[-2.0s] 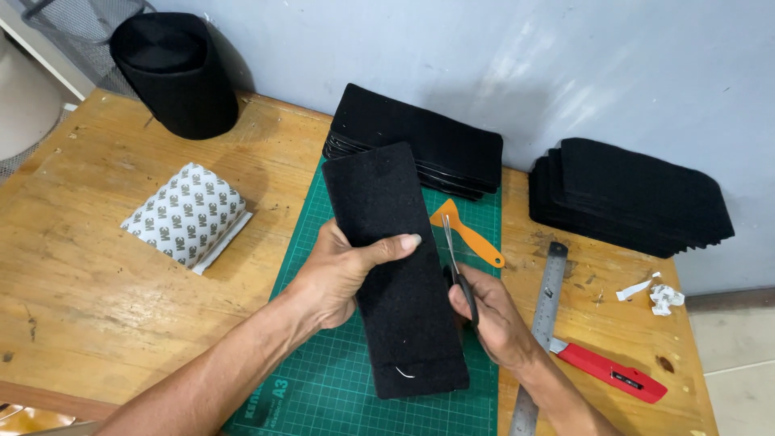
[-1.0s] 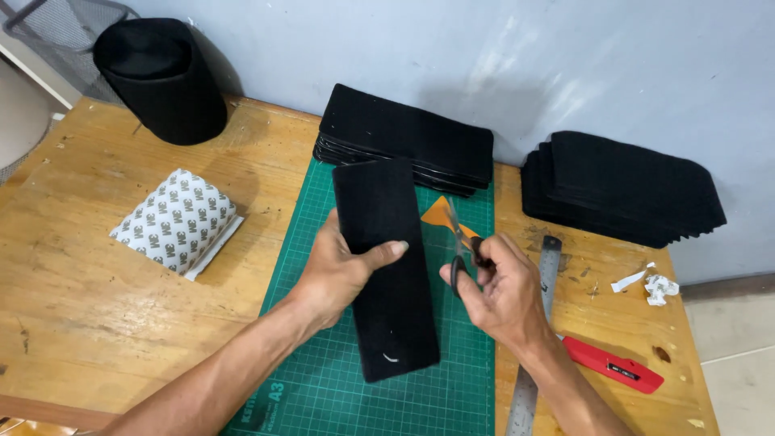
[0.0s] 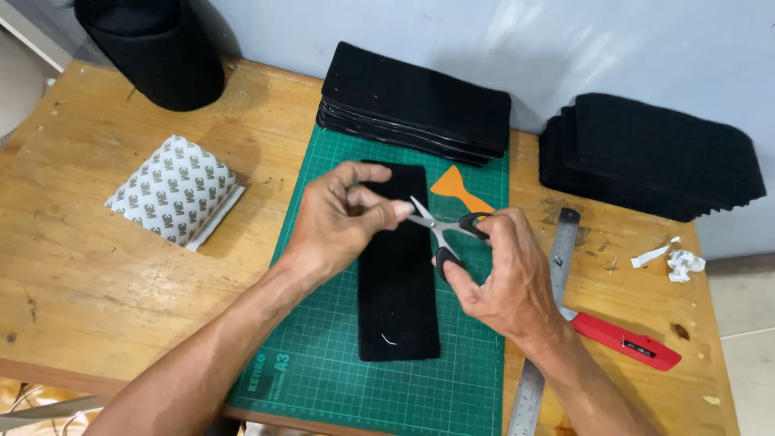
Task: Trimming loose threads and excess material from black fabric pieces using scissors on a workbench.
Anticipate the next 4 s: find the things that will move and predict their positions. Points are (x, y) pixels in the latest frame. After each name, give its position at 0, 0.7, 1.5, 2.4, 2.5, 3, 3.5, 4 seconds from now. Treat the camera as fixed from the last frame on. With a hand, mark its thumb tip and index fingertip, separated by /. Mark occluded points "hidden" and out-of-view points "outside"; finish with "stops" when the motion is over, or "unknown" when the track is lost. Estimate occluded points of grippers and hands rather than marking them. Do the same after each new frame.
black rectangular fabric piece: (396, 260) (396, 260) (396, 260) (396, 260) (396, 260) (396, 260) (396, 260) (426, 266)
black-handled scissors: (436, 225) (423, 322) (360, 359) (469, 223) (476, 216) (460, 218) (450, 215) (446, 227)
small white thread scrap: (387, 340) (387, 340) (387, 340) (387, 340) (387, 340) (391, 358) hidden hidden
left hand: (402, 210)/(388, 177) (396, 227)/(396, 183) (398, 233)/(402, 188) (392, 255)/(409, 243) (400, 277)/(413, 269) (384, 345)/(414, 332) outside (435, 348)/(428, 320)
right hand: (444, 258)/(478, 232) (416, 370)/(388, 305) (398, 363)/(394, 335) (451, 257)/(479, 232) (454, 244)/(473, 227) (448, 248)/(454, 234) (440, 253)/(454, 236) (435, 270)/(483, 230)

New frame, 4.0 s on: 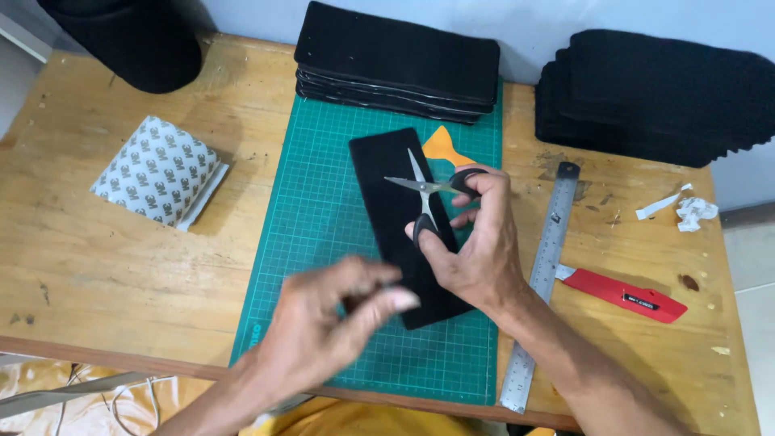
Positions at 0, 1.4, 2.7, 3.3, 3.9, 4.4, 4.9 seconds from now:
black rectangular fabric piece: (406, 228) (426, 243) stops
black-handled scissors: (424, 187) (433, 218) (435, 228) (435, 228) (439, 230) (438, 231) (436, 240)
left hand: (405, 306)/(402, 279) (432, 223)/(436, 221) (434, 236)/(436, 236) (435, 235)/(435, 233) (442, 237)/(443, 236) (439, 240)/(441, 228) (439, 243)/(431, 230)
right hand: (416, 231)/(462, 187) (442, 209)/(467, 170) (456, 194)/(467, 187) (448, 201)/(465, 181) (458, 196)/(463, 189) (498, 166)/(501, 159) (458, 204)/(444, 179)

